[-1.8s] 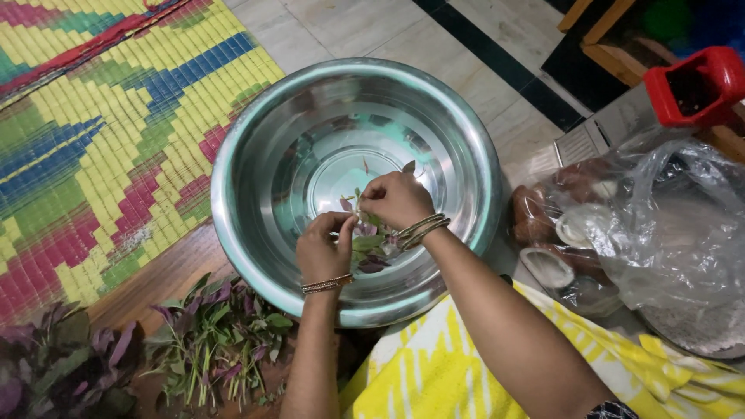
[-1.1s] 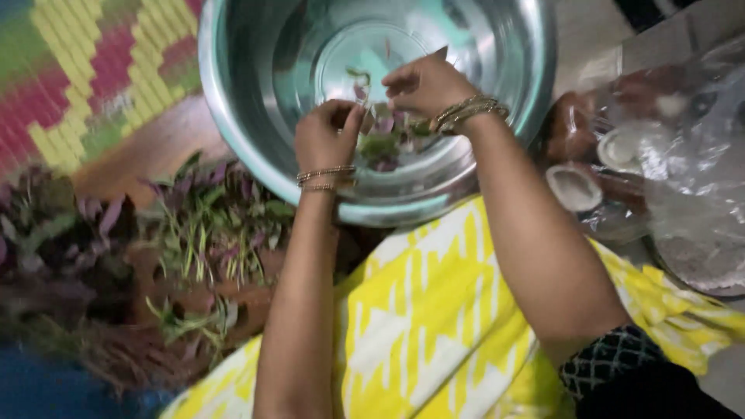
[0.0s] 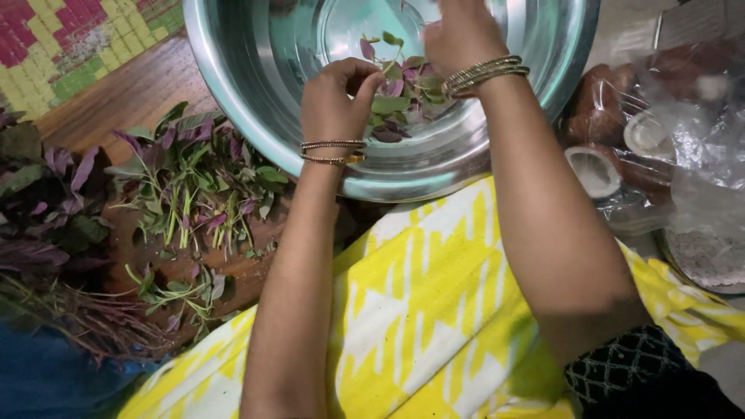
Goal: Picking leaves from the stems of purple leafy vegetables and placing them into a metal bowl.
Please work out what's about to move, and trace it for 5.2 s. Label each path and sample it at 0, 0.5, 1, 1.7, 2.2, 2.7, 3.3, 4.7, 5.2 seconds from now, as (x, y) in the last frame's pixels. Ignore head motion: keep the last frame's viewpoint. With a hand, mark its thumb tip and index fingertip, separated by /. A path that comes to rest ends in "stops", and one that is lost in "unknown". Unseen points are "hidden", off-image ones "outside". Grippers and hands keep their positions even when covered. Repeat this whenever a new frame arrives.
small leafy sprig: (387, 70) (384, 65) (373, 56) (379, 54) (378, 56) (377, 70) (381, 79) (378, 54) hidden
left hand: (380, 75)/(374, 73) (378, 71)/(370, 75) (376, 68)/(368, 76) (381, 72)/(372, 78) (372, 71)/(365, 74) (372, 73)/(367, 75) (383, 90)/(374, 90) (370, 68)/(368, 65) (354, 84)/(350, 66)
right hand: (428, 38)/(443, 24) (395, 52)/(392, 49) (380, 39)/(393, 39) (387, 43)/(398, 42) (397, 53)/(384, 5) (380, 63)/(375, 50) (415, 13)/(417, 15) (397, 47)/(387, 40) (410, 116)/(392, 116)

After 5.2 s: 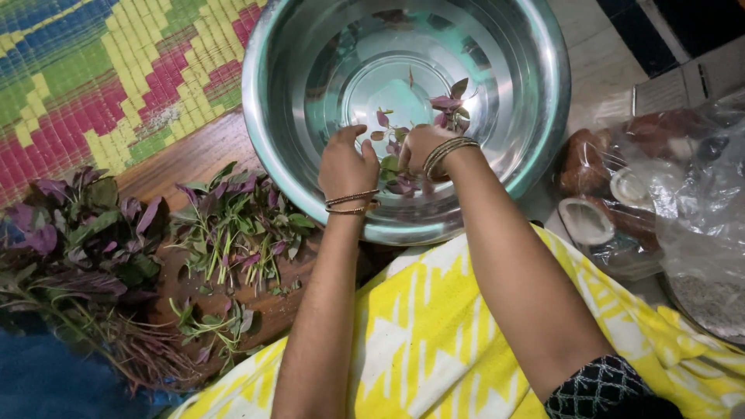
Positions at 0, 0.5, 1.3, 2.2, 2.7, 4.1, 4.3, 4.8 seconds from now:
sprig with purple and green leaves: hidden hidden hidden hidden hidden (436, 114) (408, 118) (401, 122)
left hand: (365, 142)/(362, 127) (370, 142)/(361, 114) (382, 138)/(374, 129) (373, 129)/(373, 130) (352, 133)/(344, 101) (370, 131)/(371, 125) (387, 135)/(378, 115) (395, 139)/(388, 132)
right hand: (415, 166)/(399, 167) (399, 138)/(390, 137) (394, 130)/(377, 117) (387, 114)/(384, 110) (442, 82)/(491, 24) (457, 126)/(441, 116) (437, 121)/(421, 114) (419, 132)/(410, 126)

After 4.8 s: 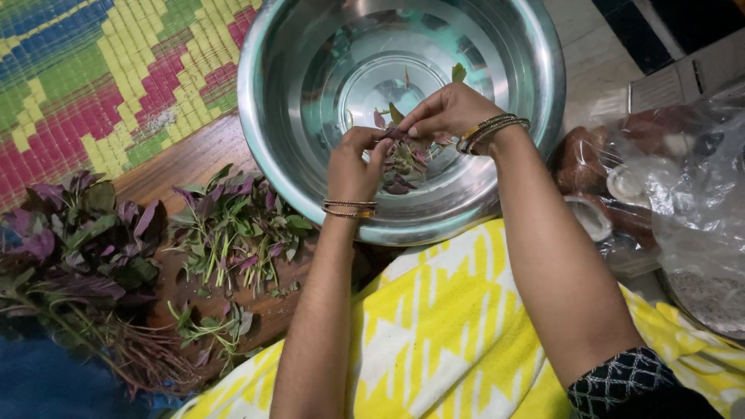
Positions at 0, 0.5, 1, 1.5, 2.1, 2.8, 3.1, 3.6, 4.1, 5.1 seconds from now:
sprig with purple and green leaves: (395, 126) (393, 118) (386, 124) (384, 131) (351, 129) hidden hidden hidden hidden hidden
left hand: (389, 142)/(383, 136) (385, 140)/(384, 132) (392, 135)/(377, 99) (385, 136)/(378, 130) (347, 133)/(354, 122) (334, 130)/(344, 123) (346, 138)/(337, 117) (355, 124)/(360, 121) (374, 135)/(369, 131) (376, 133)/(372, 134)
right hand: (413, 135)/(404, 129) (416, 109)/(407, 77) (402, 124)/(391, 91) (393, 137)/(382, 118) (436, 110)/(433, 107) (366, 173)/(355, 149) (373, 173)/(372, 159) (385, 106)/(377, 96) (369, 123)/(366, 115) (378, 109)/(376, 110)

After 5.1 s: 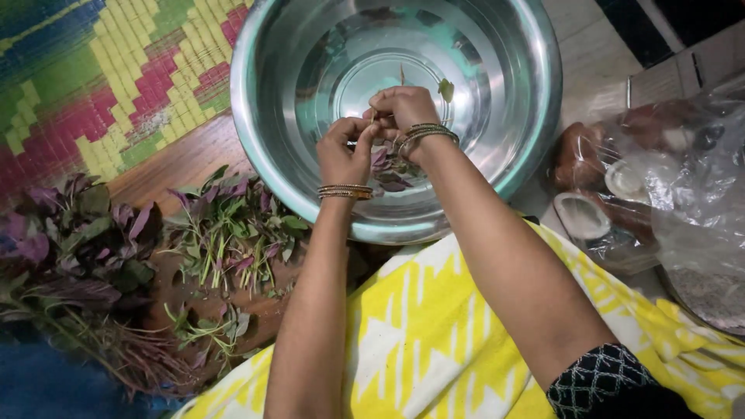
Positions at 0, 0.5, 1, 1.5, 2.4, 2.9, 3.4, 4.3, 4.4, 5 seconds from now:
small green sprig: hidden hidden hidden hidden hidden hidden hidden (393, 137) (384, 130) (380, 117)
left hand: (373, 126)/(369, 127) (380, 126)/(380, 120) (379, 128)/(377, 131) (374, 125)/(376, 124) (359, 125)/(356, 121) (357, 122)/(356, 118) (334, 117)/(334, 116) (354, 129)/(353, 114) (371, 130)/(361, 102) (377, 124)/(375, 124)
right hand: (376, 101)/(373, 102) (392, 97)/(386, 87) (362, 112)/(373, 117) (382, 98)/(383, 89) (366, 115)/(367, 110) (367, 132)/(370, 125) (393, 134)/(392, 134) (412, 142)/(414, 147) (394, 131)/(392, 125) (386, 121)/(382, 109)

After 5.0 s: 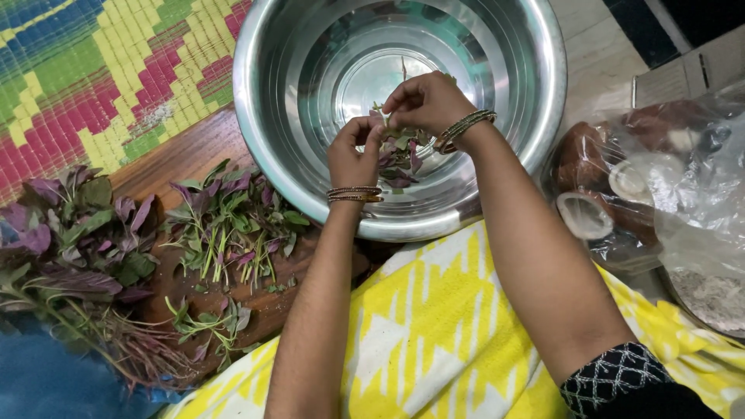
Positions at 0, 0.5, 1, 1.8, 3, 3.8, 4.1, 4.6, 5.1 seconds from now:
bunch of cut green and purple leafy stems: (231, 225) (231, 225) (231, 225) (231, 225) (231, 225) (209, 221) (206, 213) stops
left hand: (381, 126)/(379, 125) (372, 136)/(367, 120) (366, 119)/(368, 115) (225, 251)/(211, 247) (235, 232)/(214, 224) (251, 229)/(242, 228) (212, 206)/(216, 203) (238, 213)/(235, 207) (227, 210)/(238, 214)
right hand: (390, 123)/(386, 110) (419, 95)/(409, 84) (398, 132)/(392, 121) (374, 139)/(371, 126) (289, 247)/(285, 233) (234, 216)/(235, 213) (238, 221)/(237, 211) (239, 213)/(236, 201) (236, 220)/(239, 210)

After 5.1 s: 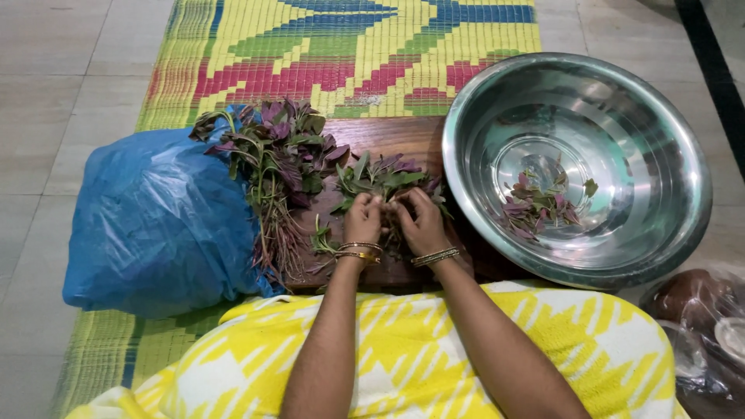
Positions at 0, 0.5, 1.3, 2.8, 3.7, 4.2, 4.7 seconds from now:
left hand: (382, 197)/(384, 204) (358, 187)/(364, 192) (401, 205)/(403, 207) (401, 211)/(399, 210) (372, 186)/(378, 181) (392, 200)/(396, 195) (402, 206)/(403, 205)
right hand: (395, 203)/(398, 199) (448, 175)/(445, 176) (412, 202)/(409, 199) (409, 204)/(408, 189) (519, 151)/(539, 142) (407, 189)/(402, 182) (408, 195)/(407, 189)

